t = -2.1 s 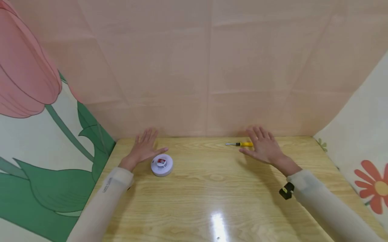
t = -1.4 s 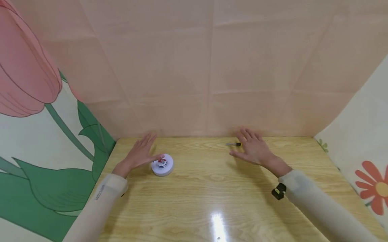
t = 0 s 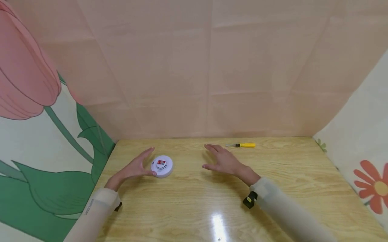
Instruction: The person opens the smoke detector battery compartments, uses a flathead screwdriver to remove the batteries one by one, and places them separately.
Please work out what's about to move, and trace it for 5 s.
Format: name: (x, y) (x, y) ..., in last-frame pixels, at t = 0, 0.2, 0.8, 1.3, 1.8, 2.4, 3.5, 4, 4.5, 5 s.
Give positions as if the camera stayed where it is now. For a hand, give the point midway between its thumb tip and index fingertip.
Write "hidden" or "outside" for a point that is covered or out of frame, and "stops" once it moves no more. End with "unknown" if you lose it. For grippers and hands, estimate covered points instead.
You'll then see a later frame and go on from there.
round white smoke detector: (162, 166) (162, 166) (162, 166) (162, 166) (162, 166) (162, 166) (170, 163) (181, 162) (192, 160) (202, 160)
left hand: (162, 161) (162, 161) (162, 162) (164, 163) (166, 164) (166, 166) (174, 163) (186, 162) (197, 160) (208, 161)
right hand: (211, 156) (207, 158) (193, 162) (183, 165) (178, 166) (173, 166) (181, 164) (192, 162) (203, 161) (214, 161)

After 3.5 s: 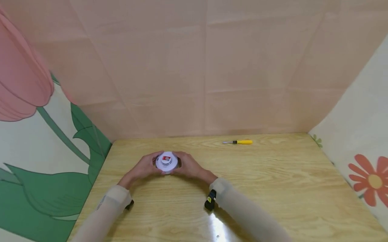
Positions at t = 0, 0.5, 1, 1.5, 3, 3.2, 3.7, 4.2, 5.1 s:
round white smoke detector: (167, 162) (178, 160) (189, 158) (200, 158) (209, 159) (209, 158) (211, 150) stops
left hand: (172, 162) (183, 160) (194, 158) (205, 159) (215, 158) (215, 156) (215, 148) (214, 146) (212, 145)
right hand: (178, 163) (190, 161) (200, 159) (211, 159) (219, 159) (219, 158) (220, 150) (220, 146) (222, 146)

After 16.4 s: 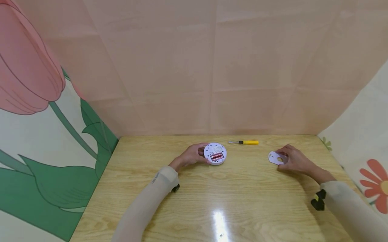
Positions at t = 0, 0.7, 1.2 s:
right hand: (284, 161) (277, 149) (262, 146)

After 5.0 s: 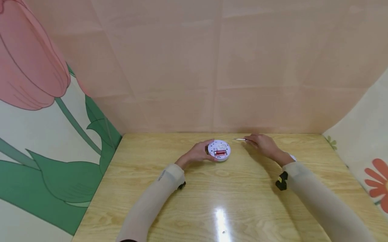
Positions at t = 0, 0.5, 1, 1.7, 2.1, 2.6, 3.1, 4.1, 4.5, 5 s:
yellow-handled screwdriver: (244, 140) (243, 141) (242, 143) (237, 148) (235, 149) (232, 149) (231, 150) (233, 151) (234, 152) (236, 153)
right hand: (253, 141) (251, 142) (250, 143) (246, 148) (243, 149) (244, 149) (244, 148) (243, 152) stops

